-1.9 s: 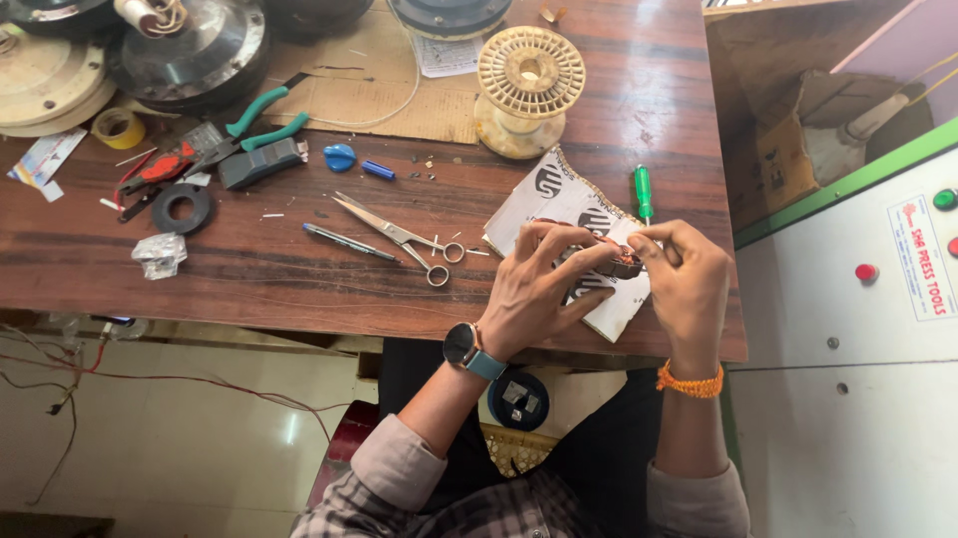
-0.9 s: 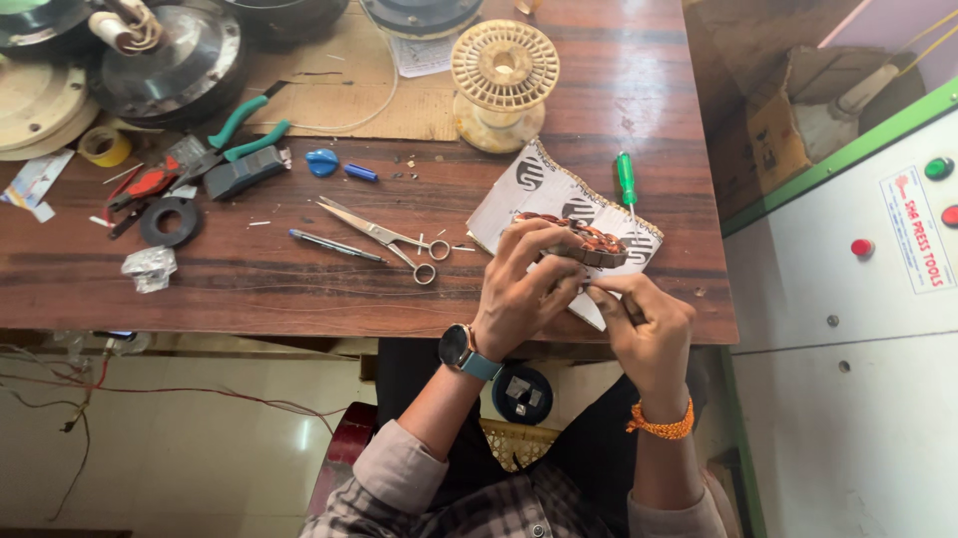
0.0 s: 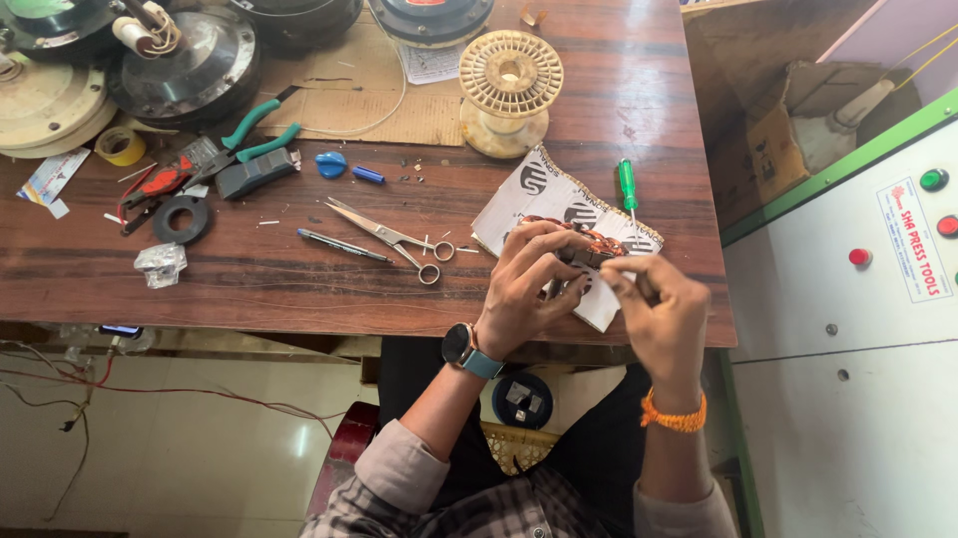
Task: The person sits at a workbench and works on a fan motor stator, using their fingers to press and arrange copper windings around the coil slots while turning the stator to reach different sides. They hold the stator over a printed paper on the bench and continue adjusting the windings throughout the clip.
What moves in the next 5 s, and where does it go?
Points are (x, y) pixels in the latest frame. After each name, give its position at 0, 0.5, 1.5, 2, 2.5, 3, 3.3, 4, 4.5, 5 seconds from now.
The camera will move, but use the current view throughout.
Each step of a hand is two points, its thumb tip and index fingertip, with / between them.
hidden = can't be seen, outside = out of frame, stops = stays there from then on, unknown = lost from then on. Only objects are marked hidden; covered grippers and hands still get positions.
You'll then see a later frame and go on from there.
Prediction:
left hand: (585, 282)/(573, 276) (580, 274)/(568, 273) (581, 274)/(585, 240) (586, 288)/(577, 279) (567, 267)/(555, 265) (595, 275)/(569, 255) (585, 273)/(593, 236) (598, 301)/(601, 287) (587, 274)/(572, 270) (592, 273)/(583, 263)
right hand: (606, 271)/(610, 264) (590, 214)/(599, 213) (589, 304)/(589, 300) (593, 318)/(594, 310) (581, 227)/(590, 224) (597, 209)/(603, 207) (621, 254)/(632, 249) (604, 318)/(605, 309) (609, 274)/(619, 270) (600, 202)/(605, 200)

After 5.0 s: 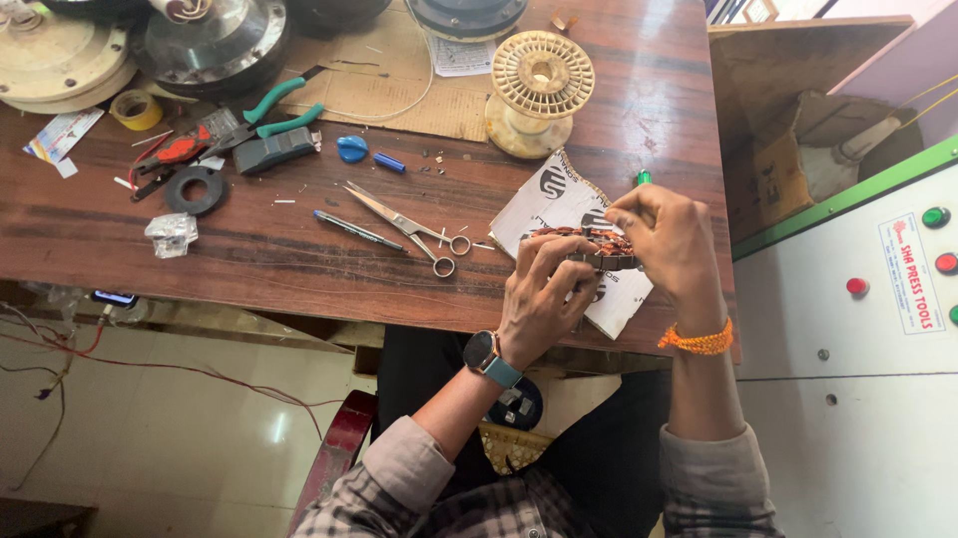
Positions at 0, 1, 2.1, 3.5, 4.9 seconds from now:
left hand: (599, 279)/(592, 269) (567, 297)/(608, 284) (592, 281)/(587, 237) (574, 269)/(559, 266) (590, 281)/(598, 245)
right hand: (613, 210)/(617, 208) (573, 312)/(574, 309) (619, 216)/(627, 214) (597, 262)/(607, 254) (639, 264)/(644, 263)

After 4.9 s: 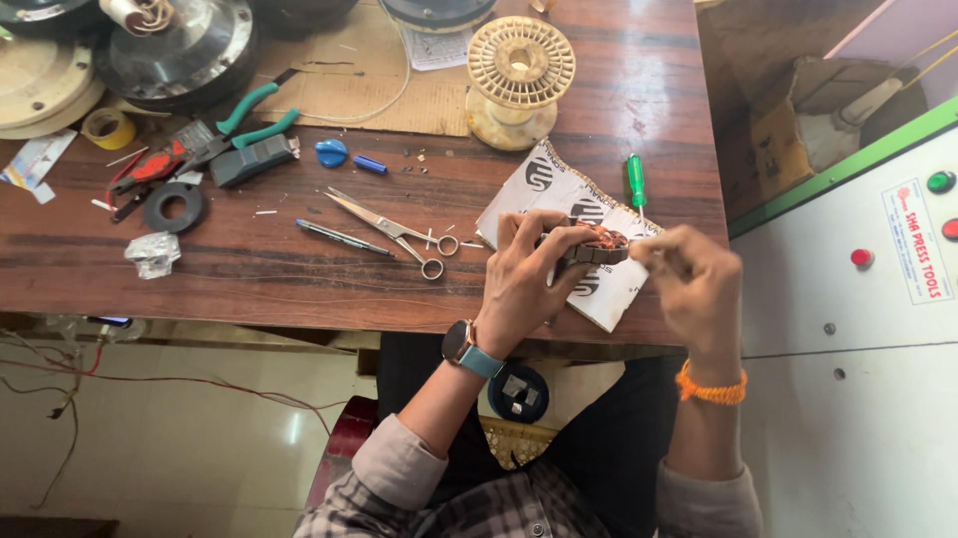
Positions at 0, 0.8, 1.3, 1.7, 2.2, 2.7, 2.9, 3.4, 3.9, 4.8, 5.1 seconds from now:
left hand: (586, 271)/(591, 234) (599, 305)/(610, 284) (592, 273)/(577, 269) (587, 268)/(574, 266) (592, 273)/(604, 236) (597, 292)/(615, 270) (603, 310)/(601, 289) (584, 267)/(569, 268) (586, 273)/(567, 276) (587, 299)/(620, 279) (595, 294)/(583, 287)
right hand: (635, 250)/(640, 248) (593, 307)/(595, 300) (620, 251)/(630, 249) (605, 213)/(615, 210) (646, 265)/(656, 261) (591, 301)/(591, 295) (594, 317)/(597, 309) (625, 241)/(633, 250) (607, 195)/(612, 194) (592, 314)/(592, 304) (612, 316)/(614, 312)

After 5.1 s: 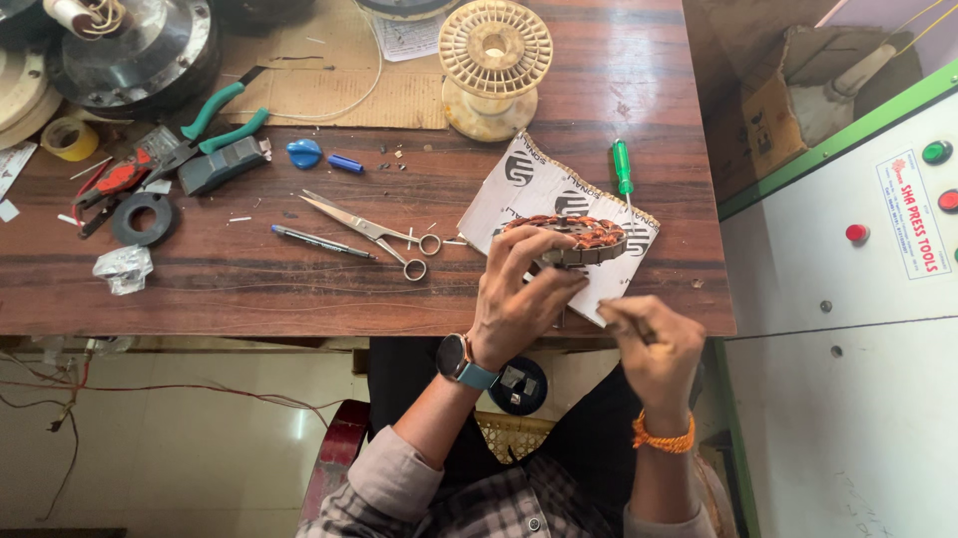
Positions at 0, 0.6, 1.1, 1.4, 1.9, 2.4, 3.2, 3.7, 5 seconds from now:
left hand: (586, 284)/(574, 277) (577, 262)/(561, 265) (577, 269)/(596, 230) (572, 274)/(588, 235) (572, 270)/(592, 236) (576, 282)/(619, 272) (575, 262)/(560, 261) (593, 270)/(597, 229) (560, 275)/(541, 270)
right hand: (605, 304)/(607, 301) (593, 200)/(599, 193) (634, 257)/(637, 252) (638, 269)/(638, 268) (623, 287)/(634, 286) (587, 301)/(589, 294) (586, 210)/(599, 208) (652, 201)/(656, 205) (585, 275)/(592, 263)

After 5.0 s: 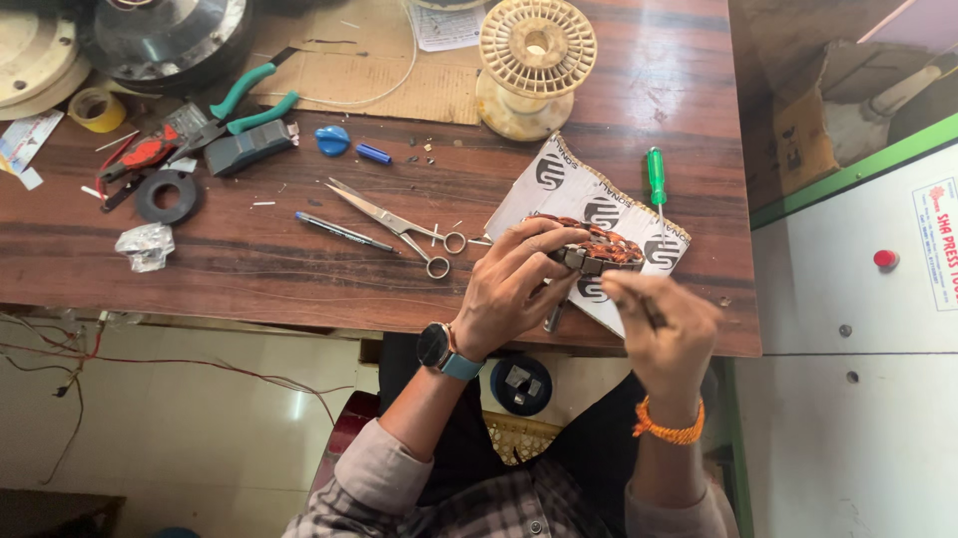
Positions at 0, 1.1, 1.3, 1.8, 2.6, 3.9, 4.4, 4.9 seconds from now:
left hand: (580, 279)/(561, 273) (598, 280)/(610, 250) (588, 284)/(603, 252) (606, 313)/(602, 300) (623, 292)/(606, 266) (608, 304)/(604, 290) (596, 270)/(575, 273) (616, 288)/(608, 243)
right hand: (606, 281)/(614, 269) (659, 288)/(664, 282) (593, 326)/(595, 316) (600, 337)/(607, 330) (642, 218)/(648, 217) (594, 330)/(598, 319) (611, 231)/(617, 221) (663, 235)/(671, 229)

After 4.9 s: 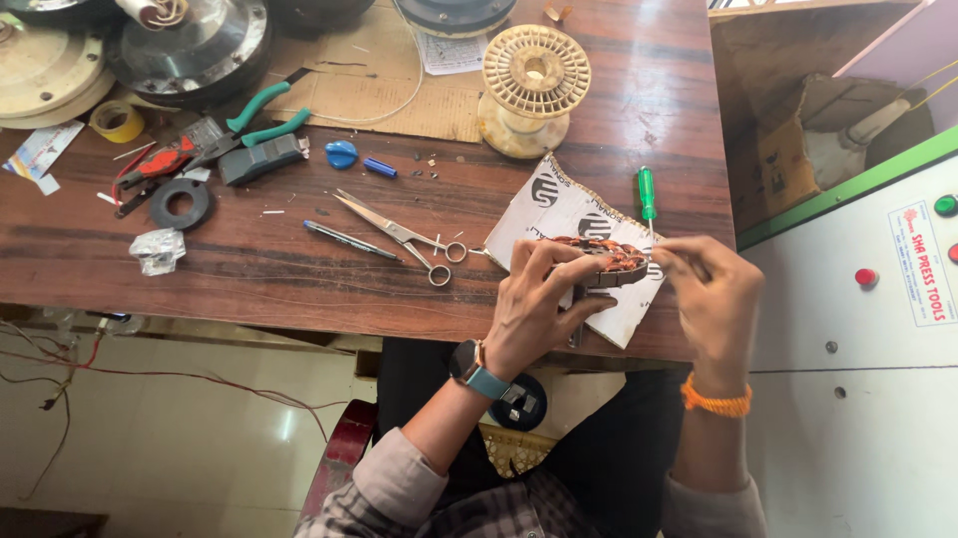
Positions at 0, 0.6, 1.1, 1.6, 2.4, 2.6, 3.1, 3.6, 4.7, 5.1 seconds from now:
fan motor stator with copper windings: (597, 262) (592, 267) (591, 264) (587, 259) (575, 263) (574, 265) (569, 264) stops
left hand: (610, 302)/(603, 258) (580, 285)/(612, 263) (576, 284)/(605, 255) (566, 279)/(593, 248) (546, 286)/(580, 254) (548, 287)/(580, 253) (551, 286)/(578, 252) (550, 282)/(579, 257) (538, 307)/(575, 294) (550, 295)/(536, 287)
right hand: (655, 252)/(662, 247) (604, 312)/(601, 306) (608, 308)/(607, 308) (611, 299)/(605, 296) (568, 316)/(561, 338) (577, 314)/(569, 307) (568, 306)/(577, 301) (588, 321)/(582, 313) (561, 326)/(564, 301) (565, 338)/(569, 325)

